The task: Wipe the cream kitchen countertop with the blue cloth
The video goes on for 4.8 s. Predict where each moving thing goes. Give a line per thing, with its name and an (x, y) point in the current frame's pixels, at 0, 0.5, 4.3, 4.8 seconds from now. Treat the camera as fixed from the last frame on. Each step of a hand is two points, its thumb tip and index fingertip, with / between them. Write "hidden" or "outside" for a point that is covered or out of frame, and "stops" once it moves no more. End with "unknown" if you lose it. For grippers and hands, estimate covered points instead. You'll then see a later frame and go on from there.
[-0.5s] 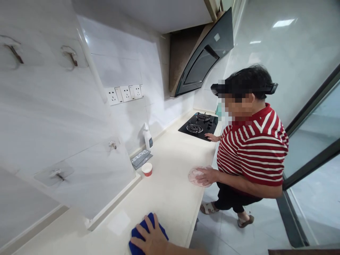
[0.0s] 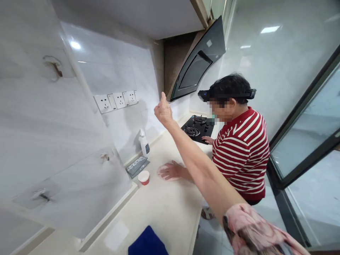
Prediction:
blue cloth: (148, 245) outside (146, 220) outside
right hand: (160, 101)/(164, 90) outside/(134, 246) (146, 218)/(152, 202) outside

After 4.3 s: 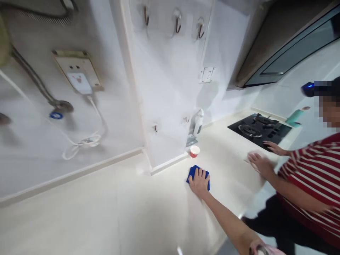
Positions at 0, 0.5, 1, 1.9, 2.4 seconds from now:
blue cloth: (198, 178) (171, 237) (244, 192) outside outside
right hand: (191, 178)/(197, 170) outside/(159, 226) (237, 196)/(233, 183) outside outside/(146, 254)

